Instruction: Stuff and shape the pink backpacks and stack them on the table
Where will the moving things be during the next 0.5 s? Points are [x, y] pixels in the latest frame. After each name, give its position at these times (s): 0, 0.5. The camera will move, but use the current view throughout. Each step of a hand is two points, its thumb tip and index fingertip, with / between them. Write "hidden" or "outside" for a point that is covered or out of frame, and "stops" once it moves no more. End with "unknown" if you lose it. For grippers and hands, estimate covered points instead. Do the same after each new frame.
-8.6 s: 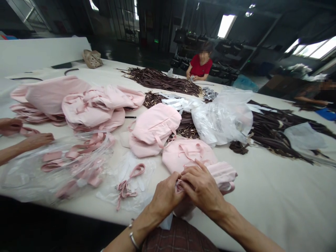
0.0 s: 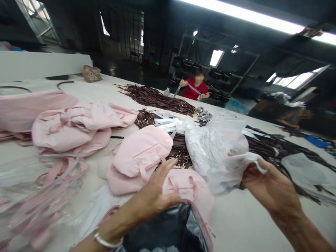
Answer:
small white plastic bag: [234, 172] [178, 214]
left hand: [181, 197]/[176, 161] [167, 189]/[160, 195]
right hand: [255, 155]/[245, 153] [191, 180]/[179, 173]

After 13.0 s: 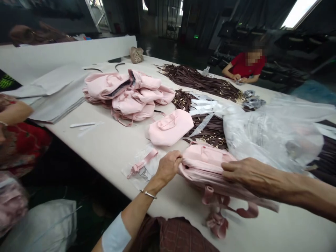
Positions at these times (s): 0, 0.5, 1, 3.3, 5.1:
pink backpack with handles: [215, 178] [209, 179] [206, 190] [214, 222] [218, 170]
bundled pink strap: [217, 224] [217, 224] [217, 224] [200, 201] hidden
left hand: [180, 159]/[181, 162] [170, 149]/[171, 151] [197, 176]/[195, 175] outside [196, 172]/[195, 170]

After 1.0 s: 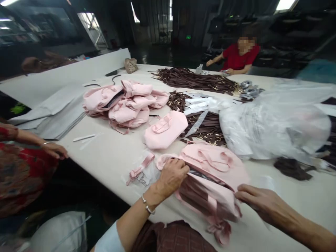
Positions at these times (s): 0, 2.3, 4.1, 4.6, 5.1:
pink backpack with handles: [205, 190] [210, 222] [213, 169] [163, 94] [165, 96]
bundled pink strap: [219, 230] [200, 202] hidden hidden hidden
left hand: [193, 176]/[191, 175] outside [188, 171]/[188, 169] [157, 97]/[153, 92] [162, 130]/[158, 126]
right hand: [253, 198]/[243, 203] [202, 207]/[201, 198] unknown

